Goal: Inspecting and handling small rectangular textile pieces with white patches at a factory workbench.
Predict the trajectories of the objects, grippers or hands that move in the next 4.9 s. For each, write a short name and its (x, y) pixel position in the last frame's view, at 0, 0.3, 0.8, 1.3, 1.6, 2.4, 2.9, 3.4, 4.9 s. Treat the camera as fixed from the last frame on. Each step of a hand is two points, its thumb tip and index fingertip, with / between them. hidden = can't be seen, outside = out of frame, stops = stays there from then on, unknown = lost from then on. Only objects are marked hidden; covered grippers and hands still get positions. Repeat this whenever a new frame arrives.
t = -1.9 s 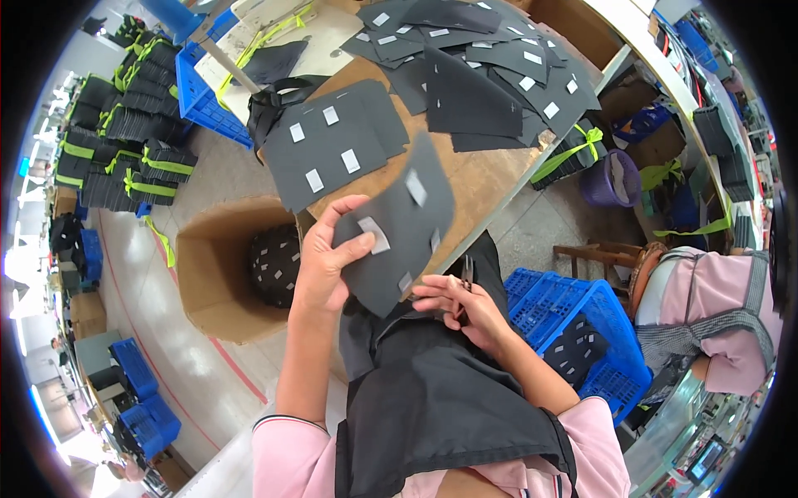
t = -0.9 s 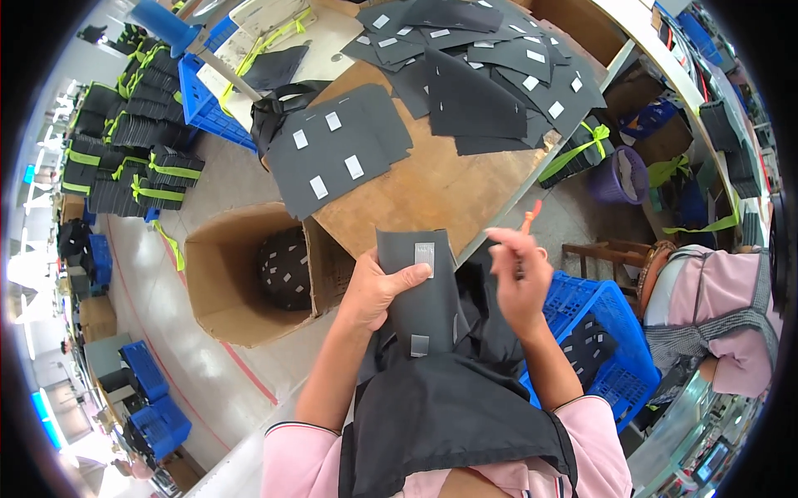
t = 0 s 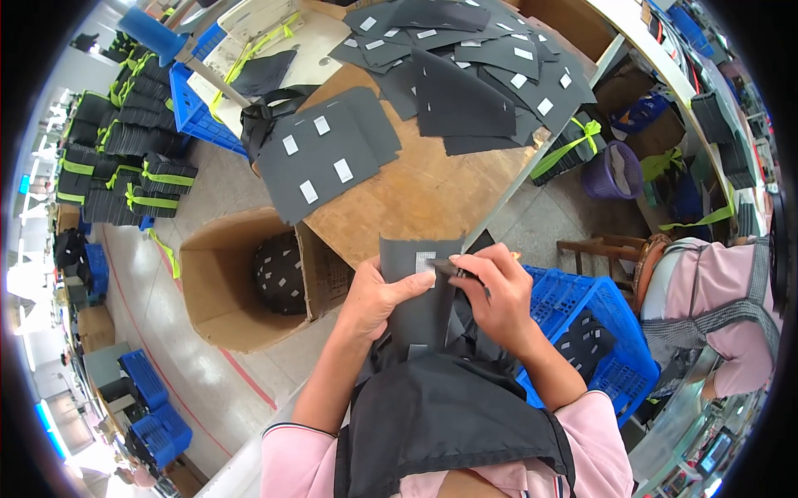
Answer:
thread snips: (454, 270) (469, 250) (469, 281) (465, 279) (489, 225) (470, 225) hidden hidden (474, 273)
dark textile piece with white patches: (419, 293) (435, 290) (428, 288) (427, 284) (366, 228) (326, 156) stops
dark textile piece with white patches: (460, 101) (460, 101) (460, 101) (460, 101) (460, 101) (454, 148) (435, 245) (427, 236) (423, 301)
left hand: (429, 278)/(426, 260) (418, 258)/(420, 251) (417, 256)/(411, 254) (418, 257)/(405, 251) (342, 202)/(328, 190) (413, 194)/(391, 152) (418, 276)/(400, 206) (398, 243)/(406, 234) (437, 281)/(442, 276)
right hand: (460, 280)/(462, 262) (457, 264)/(460, 249) (467, 287)/(474, 265) (463, 287)/(469, 268) (475, 230)/(485, 207) (471, 224)/(459, 190) (419, 323)/(396, 308) (405, 323)/(382, 306) (484, 284)/(484, 263)

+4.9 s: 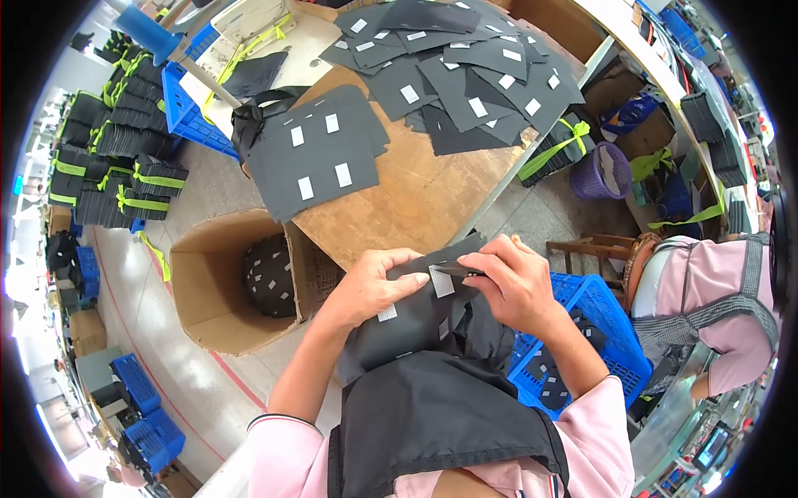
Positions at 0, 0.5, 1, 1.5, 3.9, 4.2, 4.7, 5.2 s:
thread snips: (461, 270) (458, 280) (468, 277) (459, 284) (450, 298) (454, 295) (468, 281) (495, 242)
dark textile piece with white patches: (411, 299) (413, 314) (414, 313) (415, 315) (400, 302) (402, 302) (406, 293) (435, 275)
left hand: (425, 278)/(430, 274) (422, 294)/(429, 288) stops
right hand: (472, 281)/(471, 260) (477, 284)/(471, 269) (485, 286)/(477, 269) (478, 290)/(469, 274) (439, 308)/(444, 293) (441, 305)/(449, 292) (453, 297)/(459, 283) (474, 258)/(479, 259)

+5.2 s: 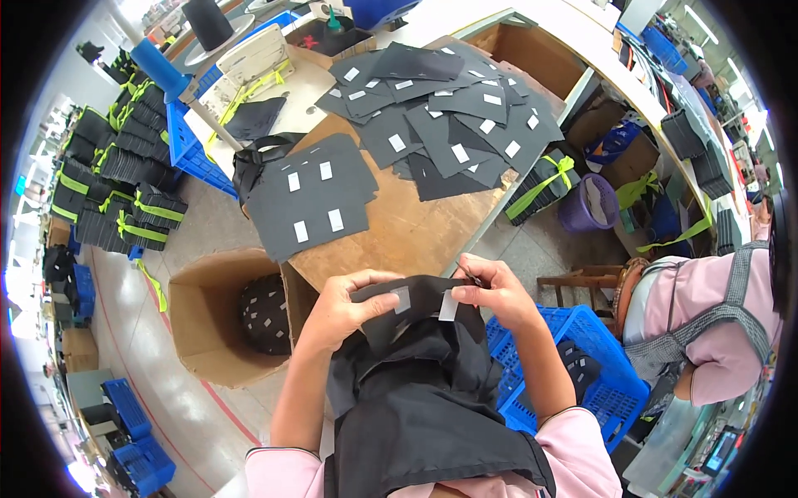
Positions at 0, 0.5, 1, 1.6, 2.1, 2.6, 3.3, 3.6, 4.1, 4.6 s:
thread snips: (474, 280) (448, 290) (425, 300) (429, 305) (426, 233) (422, 326) (429, 314) (441, 262) (434, 301) (433, 290)
dark textile piece with white patches: (418, 311) (396, 312) (378, 328) (383, 331) (383, 284) (347, 275) (330, 273) (358, 265) (427, 337) (396, 304)
left hand: (398, 301)/(396, 273) (382, 287)/(384, 292) (371, 290)/(380, 293) (380, 295)/(389, 300) (391, 301)/(382, 282) (361, 274)/(361, 266) (345, 271)/(339, 260) (361, 285)/(352, 266) (377, 294)/(370, 250) (394, 286)/(392, 271)
right hand: (455, 295)/(460, 296) (435, 292)/(433, 276) (416, 298)/(422, 278) (417, 307)/(419, 286) (403, 237)/(409, 232) (413, 333)/(417, 313) (416, 323)/(419, 301) (417, 267)/(411, 260) (421, 312)/(424, 302) (430, 292)/(436, 274)

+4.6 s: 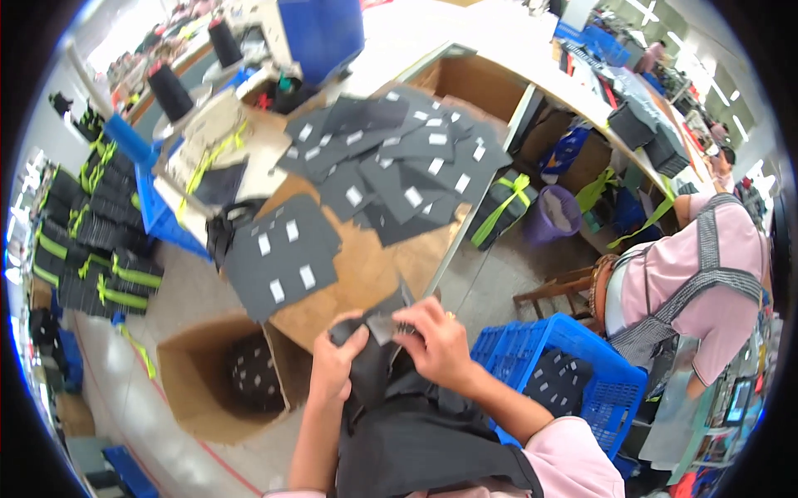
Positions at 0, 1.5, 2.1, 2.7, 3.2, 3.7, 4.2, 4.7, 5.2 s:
thread snips: (404, 329) (423, 271) (434, 189) (404, 337) (402, 304) (404, 340) (394, 340) (413, 321) (425, 342)
dark textile piece with white patches: (372, 346) (321, 298) (296, 265) (290, 269) stops
dark textile piece with white patches: (459, 167) (459, 167) (476, 164) (370, 295) (376, 336) (367, 369) (365, 375) (376, 364) (383, 368)
left hand: (369, 330)/(365, 317) (292, 293)/(284, 269) (309, 288)/(287, 264) (356, 312)/(348, 300) (317, 356)/(306, 306) (357, 327)/(363, 332) (361, 330)/(366, 342) (357, 325)/(364, 331) (373, 339)/(376, 343)
right hand: (402, 331)/(404, 313) (414, 278)/(418, 259) (442, 190)/(448, 179) (395, 328)/(390, 310) (389, 311)/(393, 303) (400, 346)/(401, 323) (402, 350)/(398, 337) (405, 331)/(404, 317) (415, 347)/(416, 326)

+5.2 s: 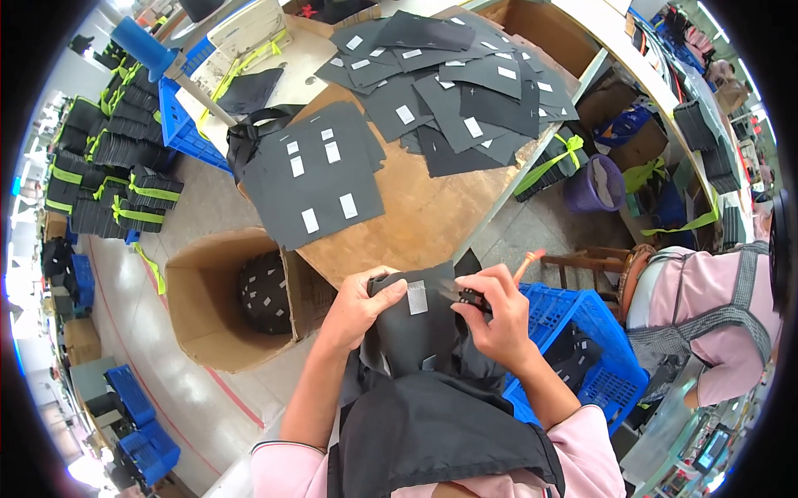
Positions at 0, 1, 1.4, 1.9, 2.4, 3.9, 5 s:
thread snips: (466, 296) (467, 296) (467, 281) (457, 294) (449, 291) stops
dark textile piece with white patches: (414, 319) (401, 268) (411, 284) (412, 309) (410, 313) (410, 311) (405, 319)
left hand: (408, 282)/(409, 288) (359, 255)/(366, 250) (397, 285)/(365, 235) (420, 287)/(412, 260) (424, 299)/(413, 260) (407, 280)/(410, 288) (415, 288)/(416, 293)
right hand: (453, 299)/(461, 276) (452, 304)/(441, 299) (446, 291)/(452, 282) (462, 306)/(470, 283) (455, 303)/(458, 285) stops

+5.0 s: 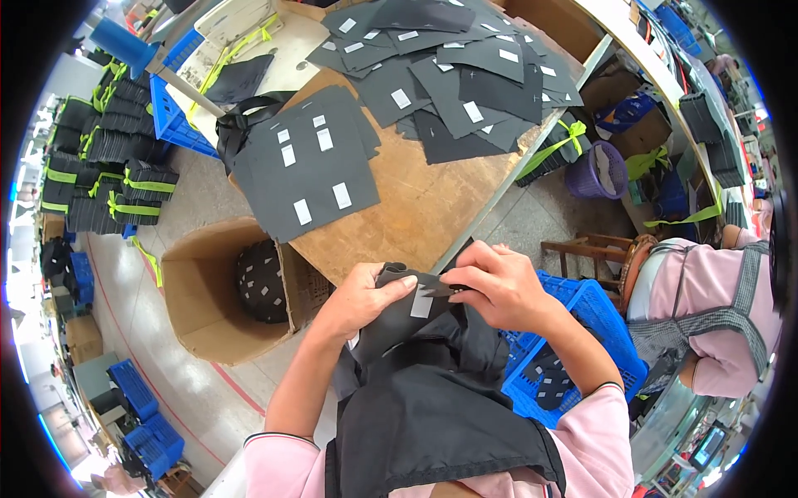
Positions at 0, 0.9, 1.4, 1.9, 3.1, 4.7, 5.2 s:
thread snips: (446, 290) (438, 280) (493, 109) hidden (494, 159) (450, 286) (476, 258)
dark textile piece with white patches: (401, 314) (396, 308) (307, 174) stops
dark textile piece with white patches: (484, 56) (484, 56) (484, 56) (479, 60) (460, 119) (402, 319) (406, 325)
left hand: (412, 282)/(413, 287) (402, 275)/(403, 279) (298, 187)/(252, 156) (345, 213)/(317, 183) (446, 183)/(446, 141) (421, 295)/(418, 273) (414, 298)/(419, 281)
right hand: (461, 298)/(455, 280) (446, 291)/(442, 272) (496, 115)/(503, 93) (497, 80)/(512, 79) (486, 165)/(506, 150) (453, 295)/(456, 274) (465, 272)/(469, 241)

